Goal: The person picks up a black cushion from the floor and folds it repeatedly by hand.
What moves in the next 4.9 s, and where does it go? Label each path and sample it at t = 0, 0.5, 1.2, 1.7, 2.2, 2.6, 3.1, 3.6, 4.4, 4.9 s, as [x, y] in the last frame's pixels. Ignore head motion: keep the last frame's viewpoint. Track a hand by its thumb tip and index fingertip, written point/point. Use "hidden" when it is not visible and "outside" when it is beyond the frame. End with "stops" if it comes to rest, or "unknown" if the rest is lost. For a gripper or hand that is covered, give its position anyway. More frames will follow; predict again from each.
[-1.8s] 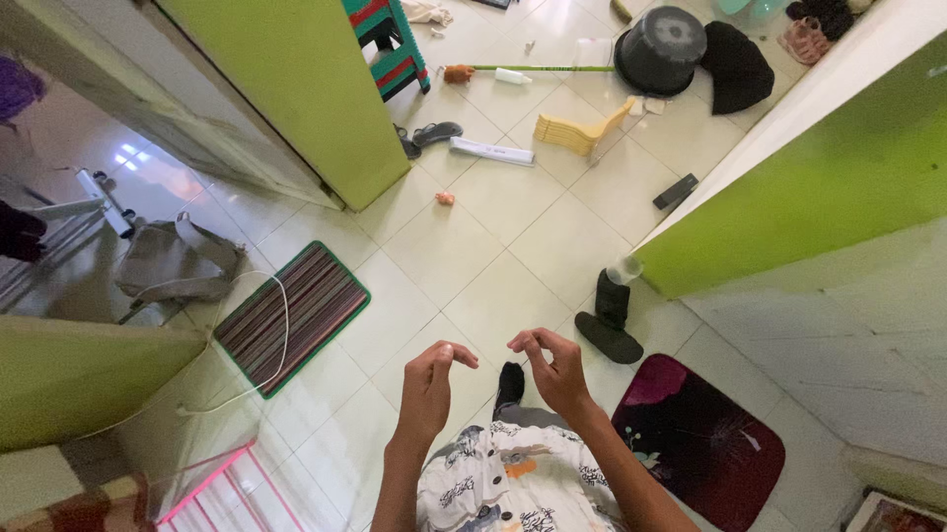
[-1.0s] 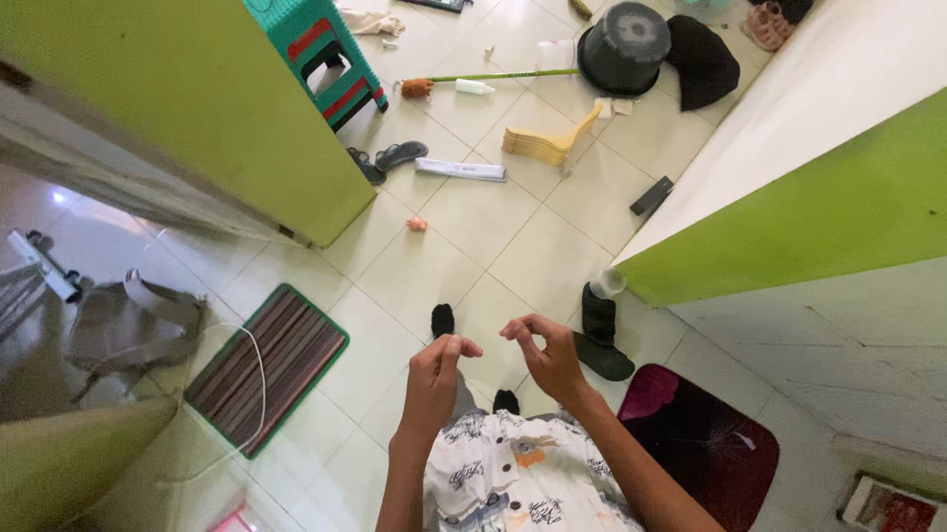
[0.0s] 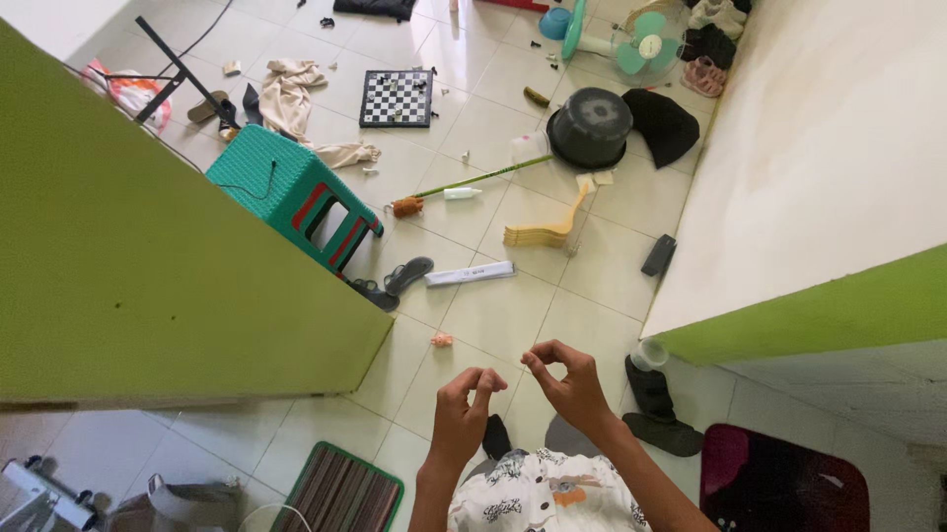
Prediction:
left hand: [490, 371]/[499, 386] [469, 318]/[478, 334] [469, 182]/[478, 199] [476, 141]/[485, 159] [479, 102]/[488, 120] [459, 58]/[467, 76] [416, 7]/[426, 24] outside outside outside
right hand: [527, 358]/[530, 357] [517, 311]/[521, 310] [521, 191]/[524, 193] [531, 149]/[533, 150] [530, 119]/[532, 121] [509, 69]/[513, 74] [461, 13]/[467, 18] outside outside outside

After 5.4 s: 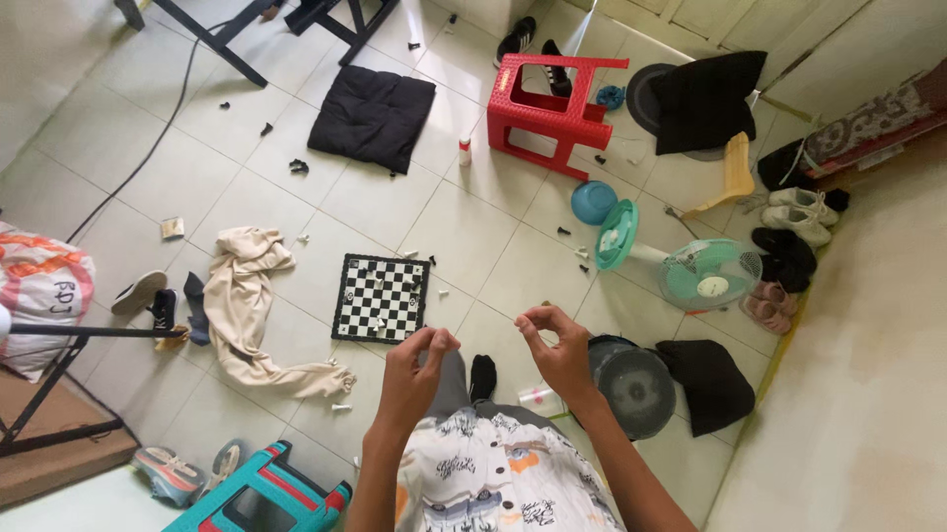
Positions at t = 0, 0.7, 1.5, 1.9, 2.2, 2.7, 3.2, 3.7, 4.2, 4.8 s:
left hand: [443, 332]/[455, 345] [468, 232]/[477, 248] [435, 94]/[444, 115] [405, 73]/[417, 94] [374, 53]/[389, 71] outside outside outside outside [313, 36]/[322, 47]
right hand: [520, 320]/[524, 319] [523, 245]/[525, 244] [488, 98]/[491, 99] [461, 68]/[465, 68] [435, 36]/[438, 35] outside outside outside outside [366, 45]/[368, 46]

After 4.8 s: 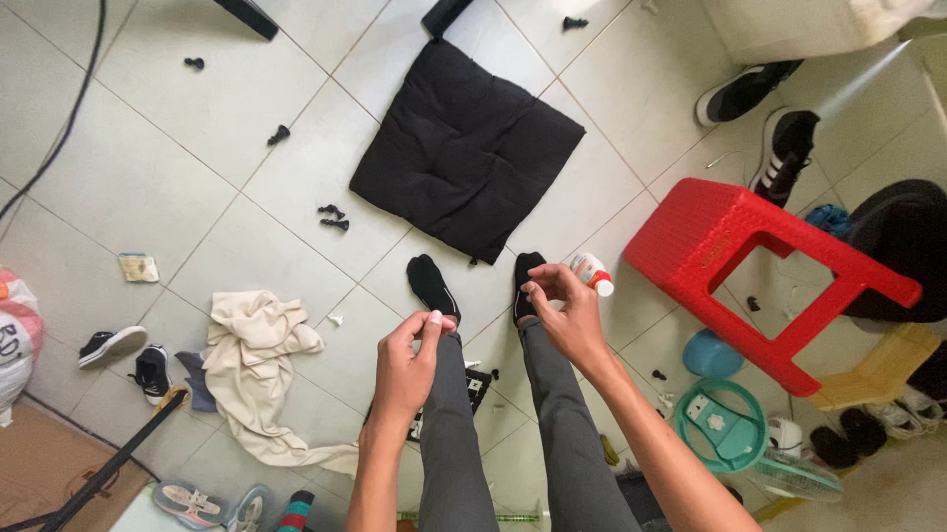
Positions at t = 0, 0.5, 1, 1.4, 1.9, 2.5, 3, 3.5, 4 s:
black square cushion: [466, 151] [466, 151] [466, 151] [466, 151] [474, 159] [475, 168] [464, 178] [474, 224] [470, 283]
left hand: [437, 315]/[449, 326] [426, 268]/[434, 281] [418, 248]/[425, 253] [399, 234]/[400, 236] [389, 205]/[356, 170] [384, 213]/[363, 211] [391, 204]/[404, 219] [401, 240]/[387, 232] [433, 321]/[398, 307]
right hand: [532, 286]/[532, 275] [517, 257]/[520, 251] [505, 249]/[510, 242] [503, 244]/[519, 235] [493, 233]/[526, 234] [495, 239]/[502, 236] [490, 246]/[497, 239] [526, 276]/[532, 256] [539, 328]/[535, 293]

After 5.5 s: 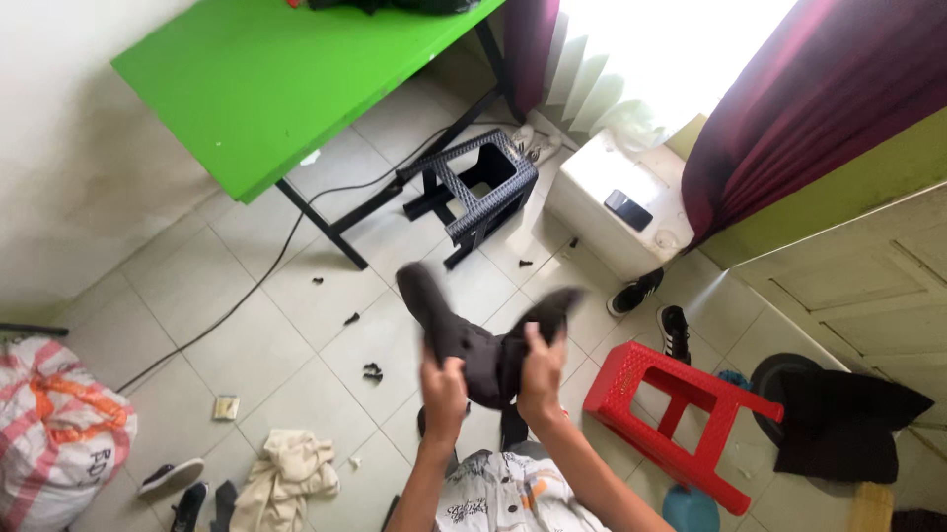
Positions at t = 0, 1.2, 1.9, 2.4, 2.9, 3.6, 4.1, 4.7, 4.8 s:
black square cushion: [490, 355] [460, 344] [459, 351] [440, 418] [429, 353] [448, 310] [450, 299] [464, 298] [464, 298]
left hand: [456, 355]/[445, 322] [410, 360]/[406, 315] [430, 346]/[406, 287] [423, 397]/[426, 334] [315, 316]/[310, 311] [356, 308]/[352, 296] [407, 321]/[394, 294] [415, 317]/[401, 284] [402, 315]/[386, 287]
right hand: [534, 323]/[549, 303] [512, 315]/[519, 297] [492, 316]/[495, 295] [466, 394]/[440, 336] [537, 320]/[551, 318] [544, 322]/[544, 319] [521, 316]/[527, 294] [517, 313]/[522, 290] [534, 311]/[538, 289]

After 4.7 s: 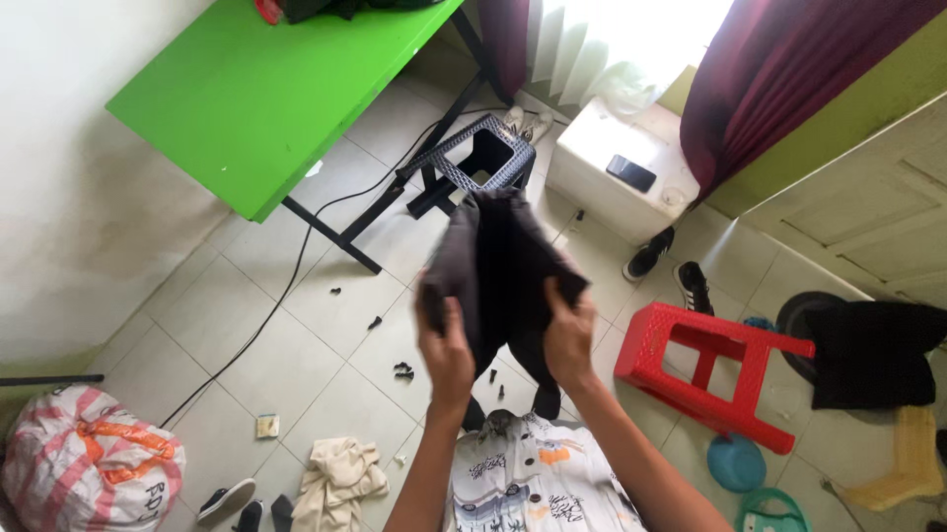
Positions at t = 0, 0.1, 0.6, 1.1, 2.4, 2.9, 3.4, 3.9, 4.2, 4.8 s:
black square cushion: [497, 273] [497, 273] [497, 262] [511, 262] [519, 271] [508, 256] [511, 226] [591, 221] [616, 270] [655, 281]
left hand: [454, 297]/[435, 269] [442, 297]/[421, 274] [488, 305]/[464, 275] [499, 308]/[483, 269] [529, 334]/[517, 280] [509, 309]/[469, 278] [531, 272]/[487, 248] [606, 297]/[565, 249] [576, 346]/[555, 310] [635, 313]/[617, 265]
right hand: [550, 280]/[550, 259] [566, 276]/[566, 255] [526, 290]/[530, 266] [530, 290]/[534, 258] [533, 296]/[551, 252] [499, 318]/[522, 265] [518, 373]/[571, 283] [583, 304]/[592, 288] [633, 273]/[624, 274] [703, 257]/[649, 253]

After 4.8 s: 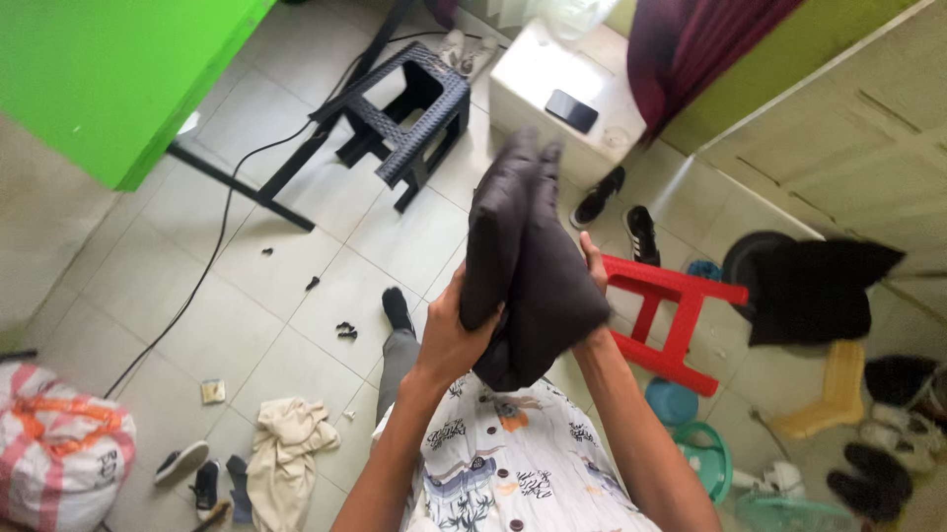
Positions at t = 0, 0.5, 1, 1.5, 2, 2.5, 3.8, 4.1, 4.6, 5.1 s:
black square cushion: [528, 266] [500, 232] [505, 179] [558, 175] [556, 230] [588, 245] [549, 329] [510, 346] [582, 299] [666, 293]
left hand: [499, 306]/[479, 251] [491, 240]/[481, 203] [481, 168]/[463, 122] [520, 163]/[534, 128] [525, 208]/[549, 169] [548, 250]/[589, 216] [554, 272]/[586, 241] [533, 295]/[578, 272] [544, 171]/[570, 152] [595, 260]/[623, 227]
right hand: [586, 234]/[529, 230] [519, 253]/[532, 221] [525, 216]/[559, 197] [586, 216]/[616, 216] [594, 256]/[621, 263] [591, 267]/[619, 267] [593, 337]/[674, 303] [543, 353]/[604, 300] [681, 425]/[713, 424] [667, 355]/[667, 346]

